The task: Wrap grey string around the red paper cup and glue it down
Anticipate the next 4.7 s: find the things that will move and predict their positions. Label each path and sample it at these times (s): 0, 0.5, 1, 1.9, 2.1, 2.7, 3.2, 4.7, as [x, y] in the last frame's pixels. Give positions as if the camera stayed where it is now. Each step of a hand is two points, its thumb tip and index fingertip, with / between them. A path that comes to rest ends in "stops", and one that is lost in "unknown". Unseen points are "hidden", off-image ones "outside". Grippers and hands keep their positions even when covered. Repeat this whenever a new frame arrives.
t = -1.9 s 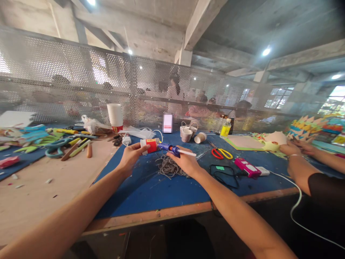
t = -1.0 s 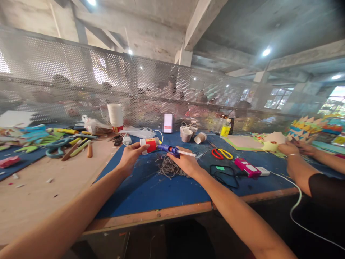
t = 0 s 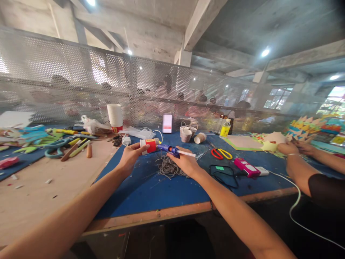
red paper cup: [149, 146] [152, 147] [151, 147] [153, 149] [154, 149] [153, 148] [156, 152] [160, 156]
blue hot glue gun: [174, 150] [177, 147] [180, 146] [202, 155] [201, 151] [203, 155] stops
left hand: [150, 146]/[151, 145] [153, 148]/[153, 147] [151, 147]/[151, 146] [154, 149]/[154, 148] [154, 150]/[155, 147] [153, 148]/[154, 146] [158, 151]/[159, 149] [161, 157]/[163, 154]
right hand: [169, 154]/[173, 154] [170, 151]/[175, 151] [175, 148]/[179, 146] [207, 159]/[206, 153] [199, 151]/[197, 148] [165, 152]/[166, 151] [170, 145]/[170, 147] [169, 146]/[170, 149]

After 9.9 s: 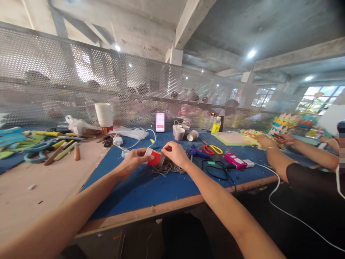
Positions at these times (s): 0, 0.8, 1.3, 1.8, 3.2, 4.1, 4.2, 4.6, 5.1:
red paper cup: [154, 158] [154, 156] [151, 151] [150, 151] [145, 149] [146, 148] [146, 148] [145, 146] [142, 146]
blue hot glue gun: [196, 152] [196, 152] [196, 152] [196, 152] [195, 151] [193, 136] [185, 134] [168, 141] [166, 146]
left hand: [155, 158]/[158, 154] [154, 156]/[157, 151] [151, 152]/[153, 149] [150, 149]/[152, 148] [145, 146]/[145, 146] [146, 147]/[147, 145] [146, 147]/[147, 146] [144, 146]/[145, 144] [144, 144]/[144, 142]
right hand: [163, 150]/[164, 152] [163, 147]/[164, 149] [161, 145]/[160, 146] [162, 145]/[159, 144] [202, 154]/[200, 150] [190, 140]/[190, 140] [181, 139]/[181, 138] [162, 146]/[165, 147] [162, 150]/[167, 150]

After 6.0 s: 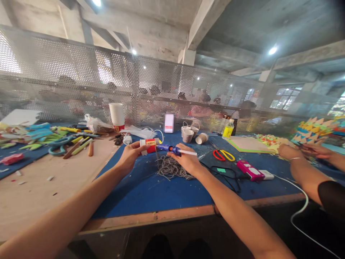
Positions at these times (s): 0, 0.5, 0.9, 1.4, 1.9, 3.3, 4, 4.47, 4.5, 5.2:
red paper cup: [149, 147] [149, 147] [150, 147] [151, 146] [152, 147] [152, 149] [152, 147] [150, 146] [151, 147] [156, 152]
blue hot glue gun: [174, 150] [174, 150] [174, 149] [175, 148] [175, 147] [205, 155] [204, 157] stops
left hand: [151, 146]/[151, 144] [151, 146]/[151, 144] [152, 146]/[152, 145] [152, 147]/[153, 144] [153, 148]/[155, 145] [153, 149]/[155, 146] [153, 148]/[154, 145] [152, 146]/[153, 143] [152, 147]/[153, 144] [157, 152]/[159, 148]
right hand: [168, 154]/[175, 154] [168, 153]/[176, 154] [169, 153]/[176, 153] [170, 152]/[176, 153] [170, 152]/[177, 152] [210, 160]/[209, 154] [178, 151]/[178, 152] [155, 155]/[157, 155] [156, 154]/[158, 154] [165, 144]/[166, 145]

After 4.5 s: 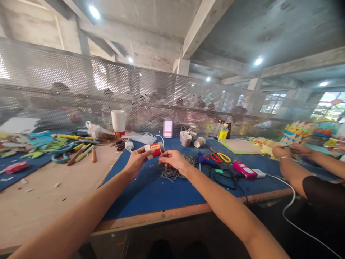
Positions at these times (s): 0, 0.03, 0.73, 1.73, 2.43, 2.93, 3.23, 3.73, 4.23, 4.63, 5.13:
red paper cup: [155, 150] [155, 151] [160, 156] [161, 157] stops
left hand: [156, 150]/[157, 148] [157, 150]/[157, 148] [161, 155]/[162, 152] [162, 157]/[163, 154] [162, 158]/[163, 155] stops
right hand: [159, 158]/[161, 158] [160, 157]/[162, 158] [168, 148]/[168, 149] [168, 148]/[169, 151] [168, 150]/[169, 152] stops

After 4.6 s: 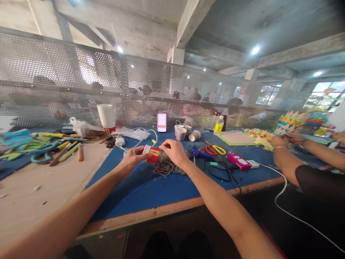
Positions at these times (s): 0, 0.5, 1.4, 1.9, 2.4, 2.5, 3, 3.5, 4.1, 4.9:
red paper cup: [153, 155] [153, 154] [153, 155] [153, 156] [153, 155] [154, 155] [152, 152] [149, 148] [147, 147] [146, 147]
left hand: [153, 154]/[154, 153] [154, 154]/[154, 153] [154, 155]/[155, 153] [154, 155]/[155, 153] [154, 155]/[155, 154] [154, 155]/[156, 153] [153, 153]/[155, 151] [149, 149]/[152, 146] [149, 149]/[150, 147] [148, 148]/[149, 146]
right hand: [160, 147]/[161, 150] [160, 147]/[161, 150] [160, 147]/[161, 150] [160, 147]/[161, 150] [160, 147]/[161, 149] [160, 146]/[162, 148] [165, 139]/[165, 140] [158, 145]/[160, 141] [160, 145]/[160, 145] [204, 154]/[203, 151]

